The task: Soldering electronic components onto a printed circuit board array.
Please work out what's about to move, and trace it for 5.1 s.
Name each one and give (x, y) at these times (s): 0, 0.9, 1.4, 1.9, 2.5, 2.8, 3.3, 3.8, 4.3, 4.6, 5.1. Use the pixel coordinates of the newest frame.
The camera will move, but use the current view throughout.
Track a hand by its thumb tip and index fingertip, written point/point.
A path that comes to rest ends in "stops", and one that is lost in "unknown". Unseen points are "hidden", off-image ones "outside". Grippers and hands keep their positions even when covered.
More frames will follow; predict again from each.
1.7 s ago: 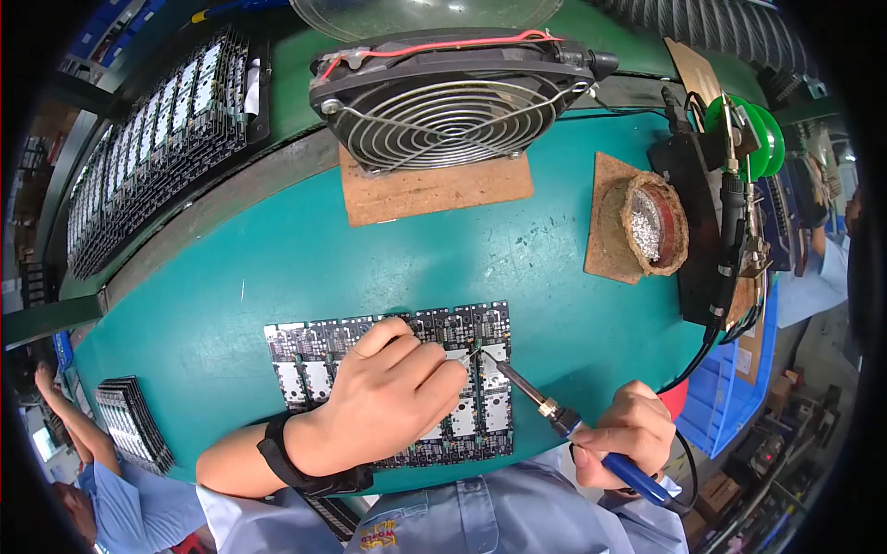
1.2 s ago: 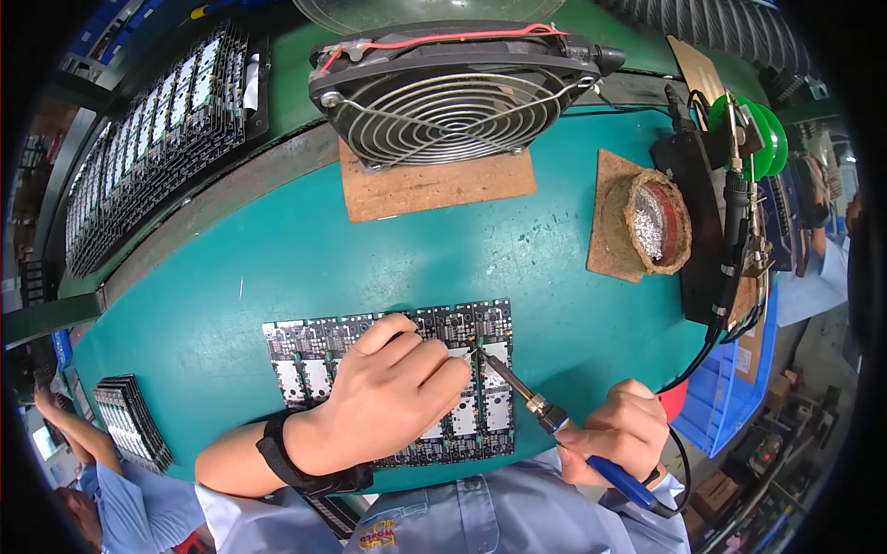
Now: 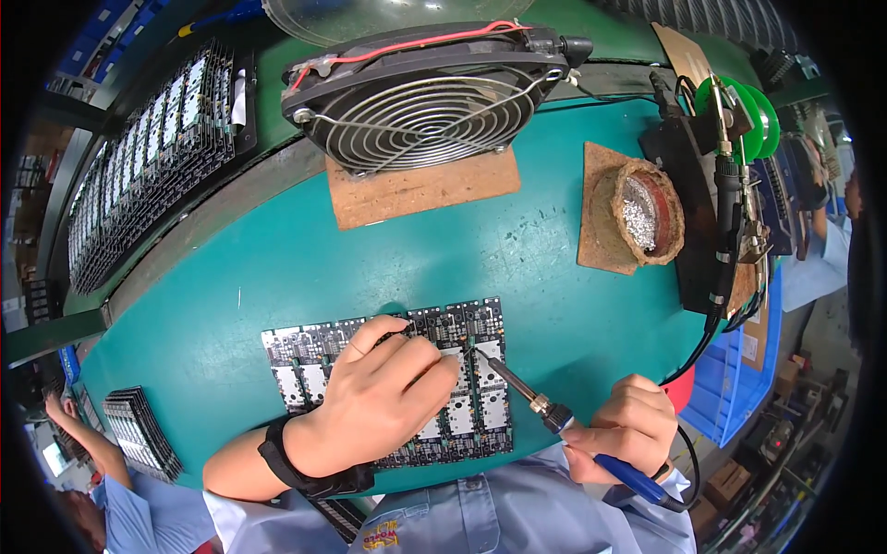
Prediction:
blue-handled soldering iron: (564, 422) (563, 415) (569, 426) (540, 421) (540, 413) (540, 410) (575, 414) (652, 381) (536, 426) (537, 429) (524, 432)
thin solder wire: (456, 353) (434, 364) (413, 367) (419, 362) (422, 370) (435, 377) (431, 376) (425, 361) stops
left hand: (438, 373)/(450, 367) (411, 375)/(417, 369) (397, 381)/(397, 377) (405, 382)/(402, 378) (407, 386)/(405, 391) (413, 397)/(403, 399) (411, 392)/(404, 397) (408, 379)/(406, 384) (411, 382)/(415, 373) stops
right hand: (562, 444)/(569, 436) (564, 431)/(566, 429) (563, 441)/(573, 437) (533, 441)/(541, 432) (537, 435)/(538, 429) (536, 441)/(543, 421) (570, 441)/(582, 425) (637, 408)/(656, 380) (539, 448)/(538, 432) (541, 449)/(537, 437) (529, 451)/(523, 442)

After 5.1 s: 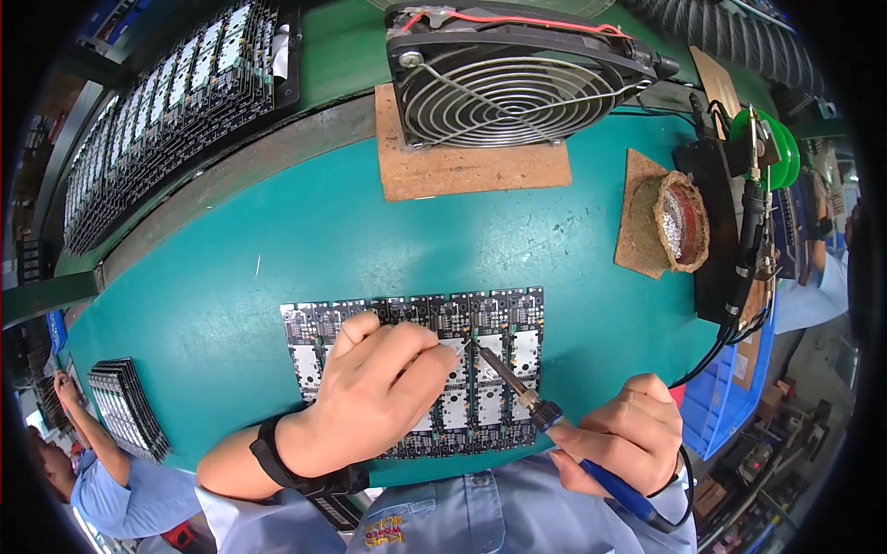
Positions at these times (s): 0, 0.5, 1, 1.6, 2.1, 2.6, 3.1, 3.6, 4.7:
blue-handled soldering iron: (557, 424) (558, 423) (549, 429) (538, 422) (538, 417) (541, 414) (544, 420) (685, 341) (537, 418)
thin solder wire: (462, 346) (423, 355) (422, 354) (428, 350) (428, 350) (425, 359) (418, 364) (424, 354) (428, 352)
left hand: (438, 369)/(447, 360) (395, 371)/(405, 366) (402, 368)/(406, 362) (405, 373)/(409, 366) (405, 373)/(413, 360) (403, 373)/(410, 371) (398, 374)/(404, 373) (409, 374)/(410, 369) (409, 372)/(417, 365)
right hand: (559, 443)/(559, 433) (561, 440)/(563, 429) (549, 455)/(553, 437) (538, 437)/(533, 426) (542, 436)/(534, 428) (544, 428)/(537, 426) (544, 442)/(542, 434) (671, 355)/(686, 337) (532, 448)/(536, 430)

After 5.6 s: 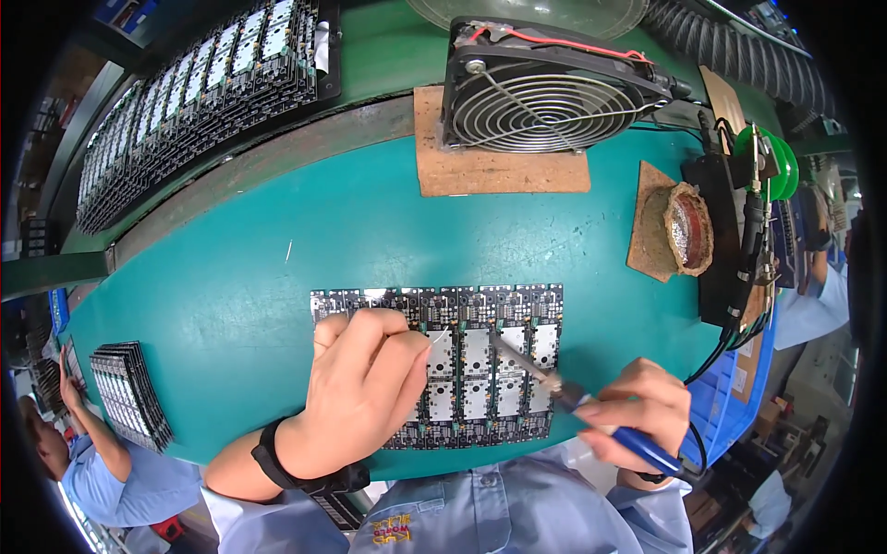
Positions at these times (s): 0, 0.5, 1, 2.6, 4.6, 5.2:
blue-handled soldering iron: (582, 404) (664, 366) (534, 408) (536, 401) (558, 405) (652, 381)
thin solder wire: (435, 339) (407, 343) (416, 348) (418, 346) (421, 365) (416, 347)
left hand: (413, 355)/(420, 341) (391, 359)/(395, 354) (397, 366)/(399, 359) (403, 360)/(401, 358) (403, 371)/(402, 373) (398, 360)/(396, 360)
right hand: (573, 432)/(578, 417) (664, 391)/(687, 363) (538, 442)/(549, 418) (539, 429)/(538, 409) (559, 438)/(565, 421) (664, 397)/(679, 361)

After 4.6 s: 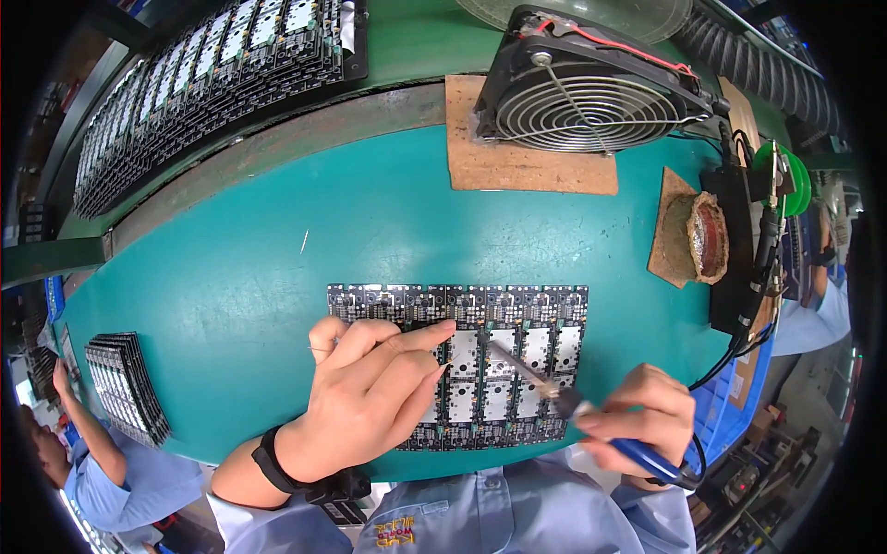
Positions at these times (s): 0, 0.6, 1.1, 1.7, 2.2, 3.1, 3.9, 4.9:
blue-handled soldering iron: (579, 409) (668, 388) (558, 409) (556, 410) (531, 426) (544, 441) (513, 424) (512, 421)
thin solder wire: (443, 366) (438, 347) (441, 344) (445, 343) (433, 334) (389, 352) (402, 347) (414, 364)
left hand: (423, 371)/(424, 374) (418, 360)/(418, 360) (425, 352)/(423, 350) (428, 356)/(427, 355) (417, 353)/(422, 348) (377, 357)/(371, 357) (387, 356)/(382, 355) (400, 372)/(392, 370)
right hand: (577, 442)/(587, 426) (679, 403)/(694, 369) (565, 443)/(574, 415) (561, 444)/(568, 417) (535, 450)/(533, 435) (540, 470)/(550, 452) (513, 451)/(511, 437) (513, 439)/(504, 444)

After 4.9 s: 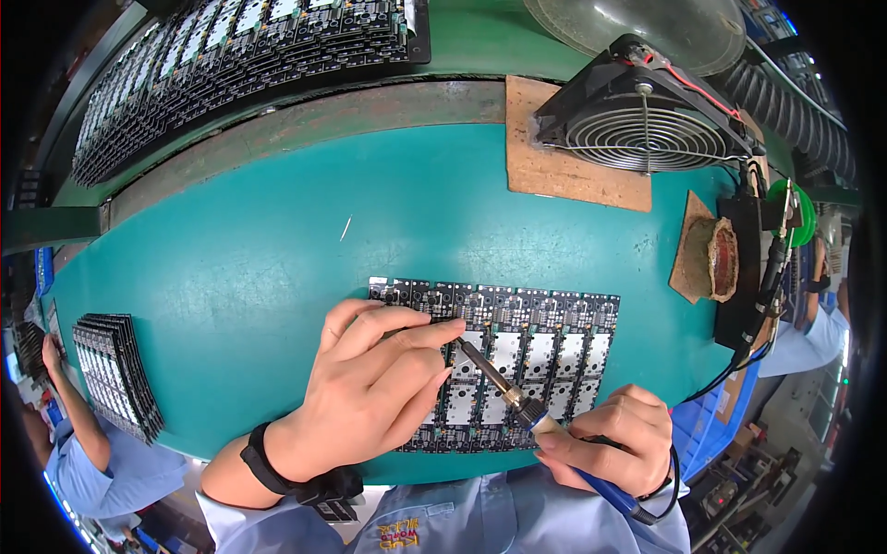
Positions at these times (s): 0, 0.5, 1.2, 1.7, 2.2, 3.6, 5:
blue-handled soldering iron: (546, 422) (566, 438) (553, 424) (552, 422) (550, 421) (546, 426) (539, 430)
thin solder wire: (452, 364) (454, 364) (442, 343) (443, 340) (444, 339) (438, 340) (432, 340)
left hand: (436, 371)/(430, 370) (432, 371)/(427, 375) (419, 353)/(427, 351) (423, 352)/(429, 348) (419, 351)/(427, 347) (415, 355)/(423, 349) (409, 356)/(418, 346)
right hand: (544, 440)/(542, 445) (561, 462)/(571, 454) (553, 447)/(557, 440) (552, 443)/(553, 439) (552, 440)/(552, 439) (542, 449)/(549, 435) (539, 450)/(544, 437)

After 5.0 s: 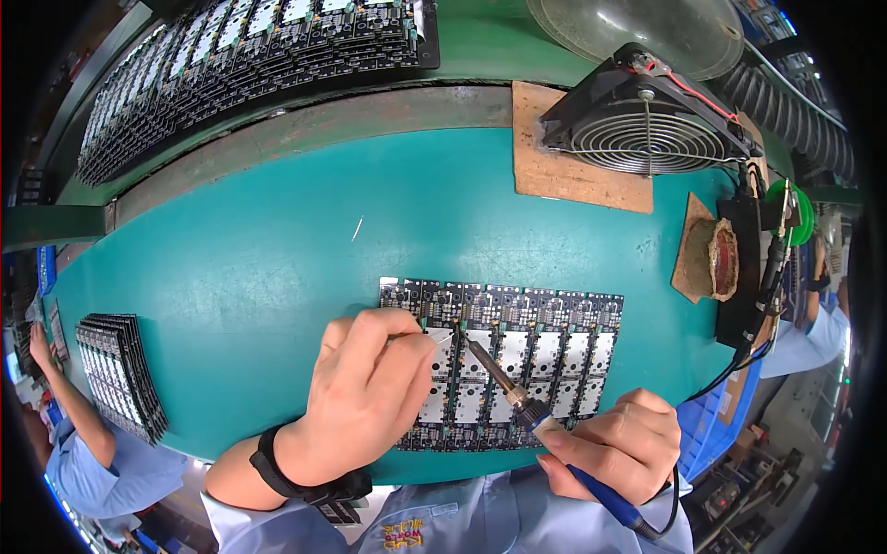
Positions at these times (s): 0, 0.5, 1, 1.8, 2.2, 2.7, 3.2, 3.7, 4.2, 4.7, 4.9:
blue-handled soldering iron: (545, 427) (705, 381) (700, 368) (661, 389) (608, 411) (599, 426) (614, 415) (573, 421) stops
black and white circuit board panel: (495, 370) (495, 370) (495, 370) (547, 368) stops
thin solder wire: (439, 339) (407, 327) (377, 341) (438, 368) (448, 363) (449, 373) (450, 360) (460, 361) stops
left hand: (416, 356)/(425, 345) (371, 340)/(379, 321) (359, 361)/(344, 360) (416, 373)/(412, 372) (426, 376)/(432, 375) (426, 380)/(423, 390) (421, 368)/(418, 376) (440, 373)/(431, 384) (440, 373)/(433, 385) unknown
right hand: (545, 447)/(551, 433) (688, 410)/(707, 389) (668, 388)/(680, 365) (638, 416)/(661, 394) (612, 447)/(625, 420) (604, 453)/(613, 428) (611, 449)/(630, 427) (586, 449)/(588, 442) (581, 441)/(582, 436) (580, 438)/(580, 440) (578, 439)/(578, 443)

